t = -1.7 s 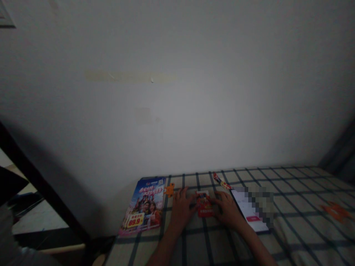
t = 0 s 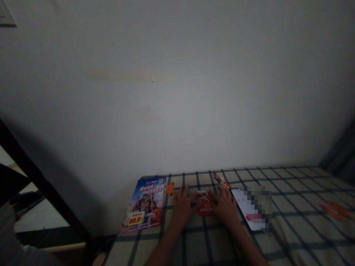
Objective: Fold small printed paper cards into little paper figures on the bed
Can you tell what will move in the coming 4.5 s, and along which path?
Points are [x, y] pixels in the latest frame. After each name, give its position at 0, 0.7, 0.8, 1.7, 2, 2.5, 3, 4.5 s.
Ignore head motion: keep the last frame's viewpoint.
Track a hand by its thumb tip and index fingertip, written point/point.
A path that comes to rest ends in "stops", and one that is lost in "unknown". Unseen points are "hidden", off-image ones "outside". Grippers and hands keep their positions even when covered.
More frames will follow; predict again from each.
right hand: [212, 203]/[210, 191] [208, 202]/[209, 189] [209, 202]/[208, 189] [211, 195]/[208, 193] [211, 195]/[208, 193] [212, 200]/[208, 193] [213, 209]/[209, 193] [211, 201]/[210, 202]

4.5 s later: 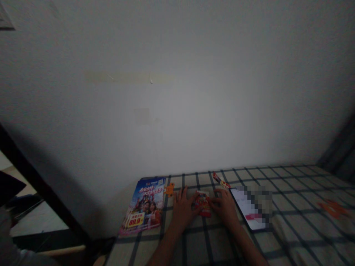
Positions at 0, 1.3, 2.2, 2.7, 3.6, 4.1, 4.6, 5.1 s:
right hand: [211, 201]/[210, 202] [211, 194]/[209, 193] [212, 207]/[209, 198] [212, 215]/[209, 200] [213, 207]/[211, 207] [211, 205]/[210, 205] [211, 196]/[210, 196] [211, 191]/[210, 191]

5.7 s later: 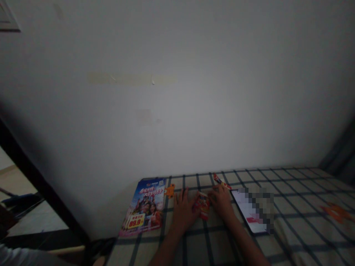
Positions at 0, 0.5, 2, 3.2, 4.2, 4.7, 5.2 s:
red printed paper card: [202, 205] [199, 200] [199, 200] [195, 196] [196, 194] stops
left hand: [199, 208]/[198, 193] [198, 203]/[197, 196] [198, 204]/[197, 194] [199, 208]/[196, 194] [194, 201]/[195, 193] [185, 197]/[186, 183] [191, 201]/[193, 194]
right hand: [211, 195]/[209, 195] [209, 205]/[210, 208] [212, 195]/[210, 194] [208, 201]/[207, 200] [207, 203]/[204, 200] stops

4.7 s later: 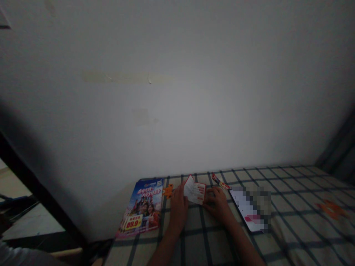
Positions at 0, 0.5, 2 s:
left hand: [184, 197]/[184, 183] [189, 201]/[191, 194] [196, 206]/[196, 197]

